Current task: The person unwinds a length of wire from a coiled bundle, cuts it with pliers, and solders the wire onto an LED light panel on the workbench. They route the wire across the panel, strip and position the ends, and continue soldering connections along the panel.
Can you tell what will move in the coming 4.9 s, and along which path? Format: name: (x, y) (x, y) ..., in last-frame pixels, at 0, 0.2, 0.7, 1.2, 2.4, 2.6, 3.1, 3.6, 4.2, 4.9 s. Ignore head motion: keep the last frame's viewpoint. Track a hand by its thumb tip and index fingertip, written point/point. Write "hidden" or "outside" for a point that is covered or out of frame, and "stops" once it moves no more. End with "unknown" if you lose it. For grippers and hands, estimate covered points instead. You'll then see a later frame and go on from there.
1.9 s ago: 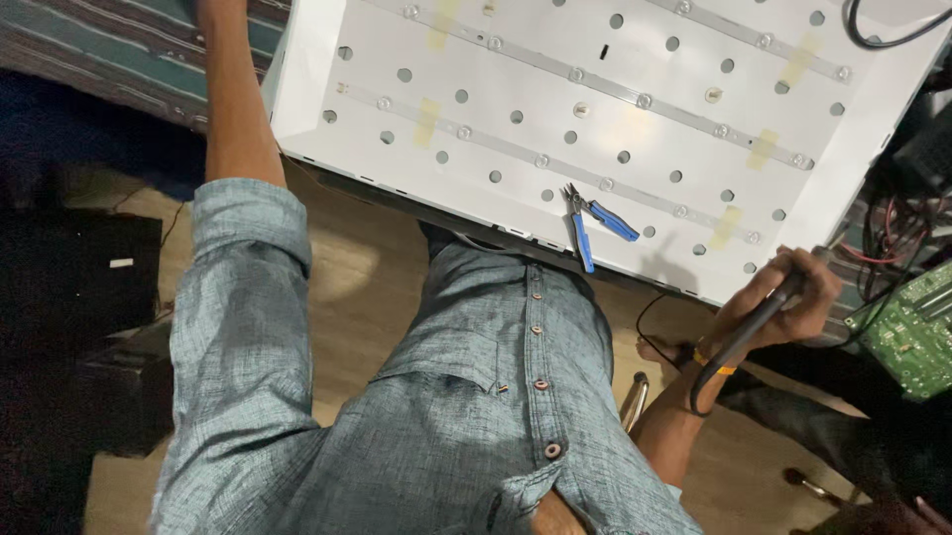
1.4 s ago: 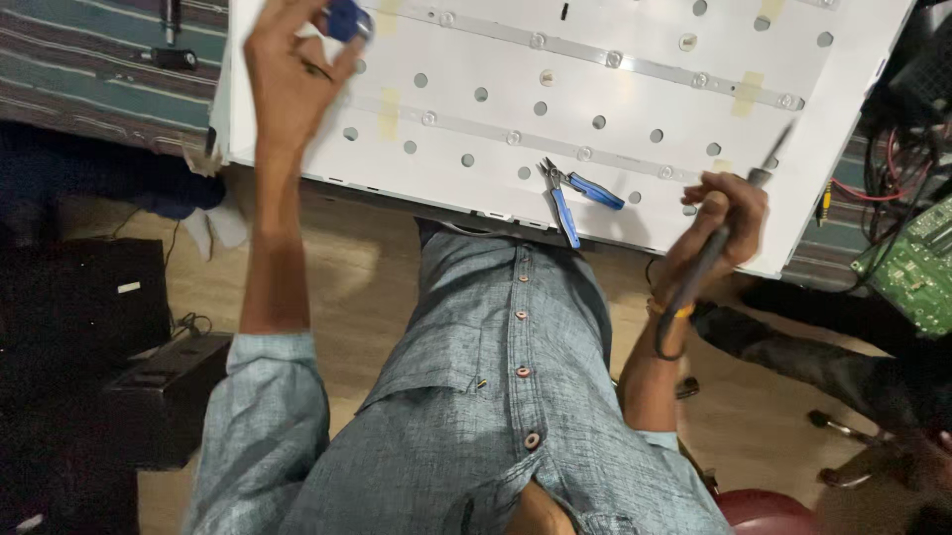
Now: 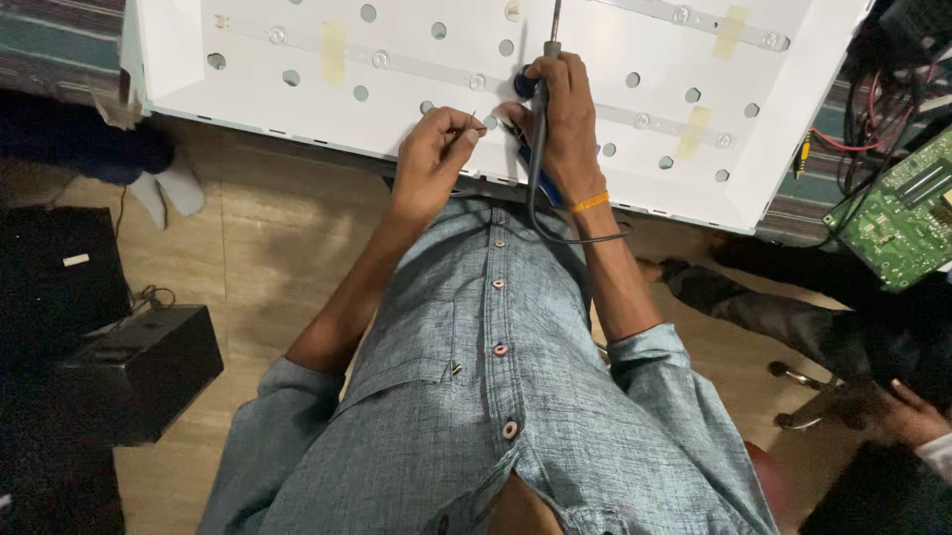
gray soldering iron: (546, 82) (570, 87) (561, 67) (637, 82) (551, 169) (551, 170) (550, 171) (564, 173) (555, 173) (546, 174)
blue solder spool: (525, 83) (534, 77) (535, 71) (531, 41) stops
short thin wire: (473, 122) (472, 124) (481, 104) (500, 77) (492, 105) (492, 107) (492, 108) (489, 104) (506, 96) (501, 97)
left hand: (475, 134)/(477, 130) (470, 135)/(473, 133) (483, 109)/(483, 107) (502, 82)/(505, 71) (510, 97)/(509, 93) (511, 100)/(510, 96) (511, 101)/(511, 97) (509, 98)/(505, 93) (507, 96)/(498, 74) (502, 98)/(494, 86)
right hand: (505, 105)/(534, 73) (517, 104)/(557, 71) (525, 83)/(550, 46) (613, 72)/(617, 50) (541, 157)/(555, 140) (539, 158)/(552, 141) (537, 161)/(551, 143) (552, 160)/(568, 148) (544, 162)/(557, 149) (537, 165)/(548, 149)

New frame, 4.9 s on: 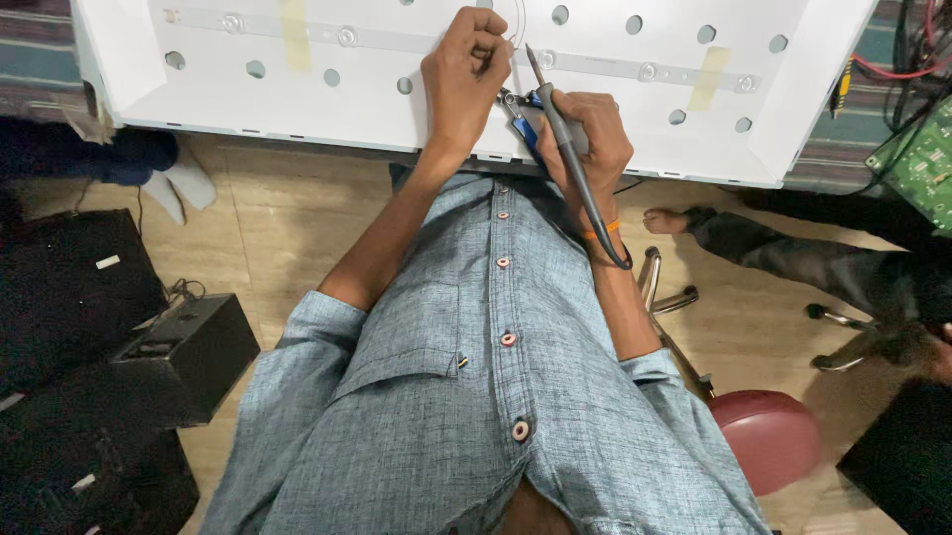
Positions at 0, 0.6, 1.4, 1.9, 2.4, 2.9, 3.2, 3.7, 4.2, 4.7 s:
gray soldering iron: (559, 126) (556, 126) (589, 124) (627, 92) (488, 120) (447, 116) (423, 89) (404, 91) (380, 106) (375, 107)
short thin wire: (506, 43) (505, 40) (352, 116) (216, 182) (300, 135) (303, 65) (297, 51) (294, 63) (299, 93) (299, 95)
left hand: (507, 44)/(498, 30) (508, 40)/(500, 29) (478, 54)/(468, 38) (143, 142)/(160, 136) (285, 49)/(282, 53) (315, 55)/(305, 50) (302, 52)/(291, 45) (305, 55)/(270, 38) (309, 75)/(283, 67) (307, 75)/(287, 66)
right hand: (549, 117)/(560, 97) (539, 115)/(551, 95) (572, 116)/(588, 97) (602, 84)/(632, 60) (467, 111)/(485, 90) (424, 105)/(437, 86) (402, 84)/(410, 62) (381, 91)/(389, 70) (361, 105)/(359, 81) (359, 108)/(351, 85)

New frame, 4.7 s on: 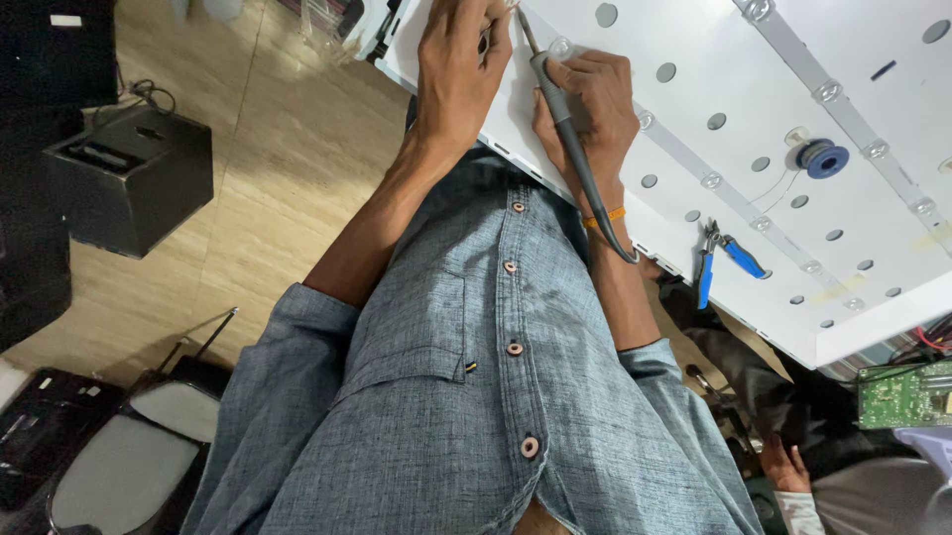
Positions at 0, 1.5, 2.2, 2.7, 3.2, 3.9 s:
gray soldering iron: (558, 104) (559, 94) (581, 90) (580, 91) (587, 83) (594, 81)
right hand: (537, 91)/(552, 70) (537, 81)/(552, 59) (558, 78)/(579, 59) (559, 78)/(577, 59) (566, 71)/(582, 53) (573, 70)/(590, 48)

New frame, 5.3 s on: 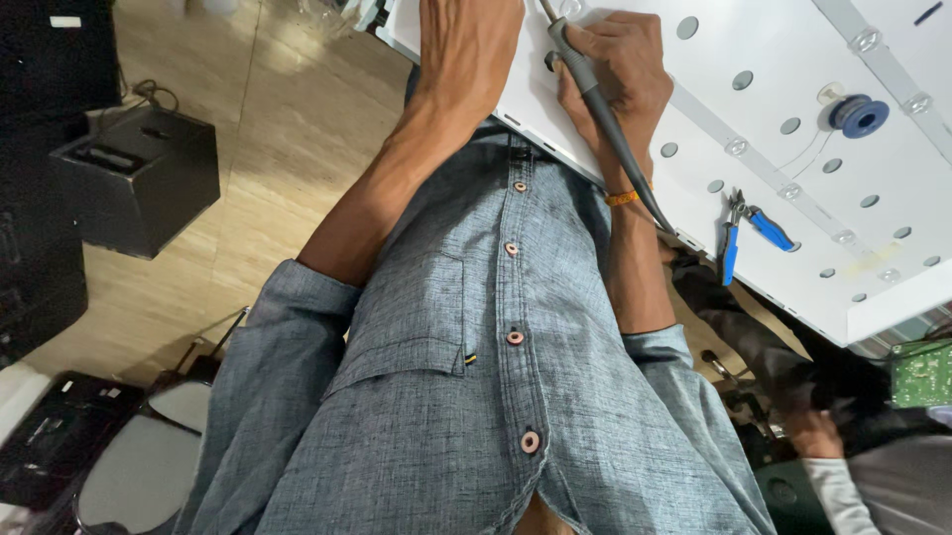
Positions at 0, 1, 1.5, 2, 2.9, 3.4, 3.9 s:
gray soldering iron: (582, 74) (582, 71) (607, 62) (627, 73) hidden hidden hidden
right hand: (558, 60)/(574, 36) (559, 58)/(575, 32) (583, 46)/(601, 25) (608, 63)/(632, 37) unknown

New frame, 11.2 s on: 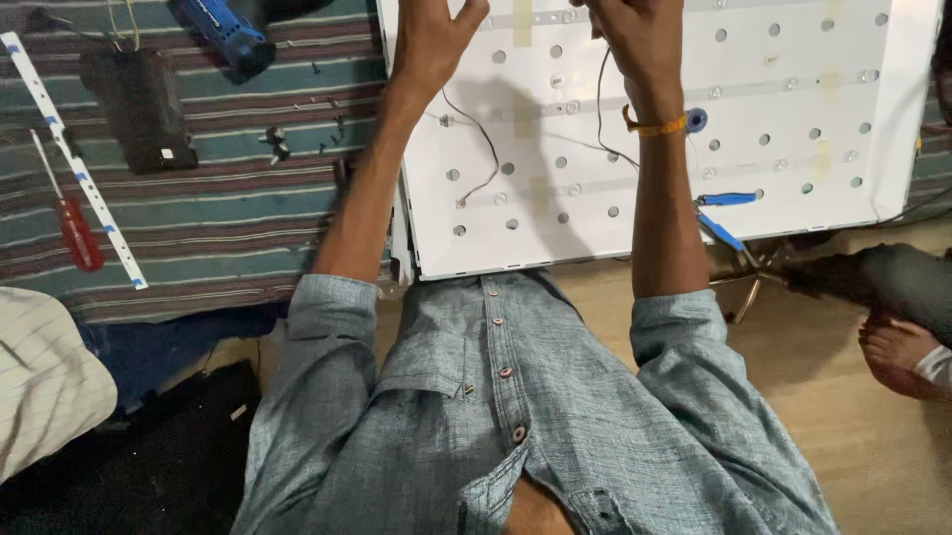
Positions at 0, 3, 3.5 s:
long thin wire: hidden (659, 40) (624, 25)

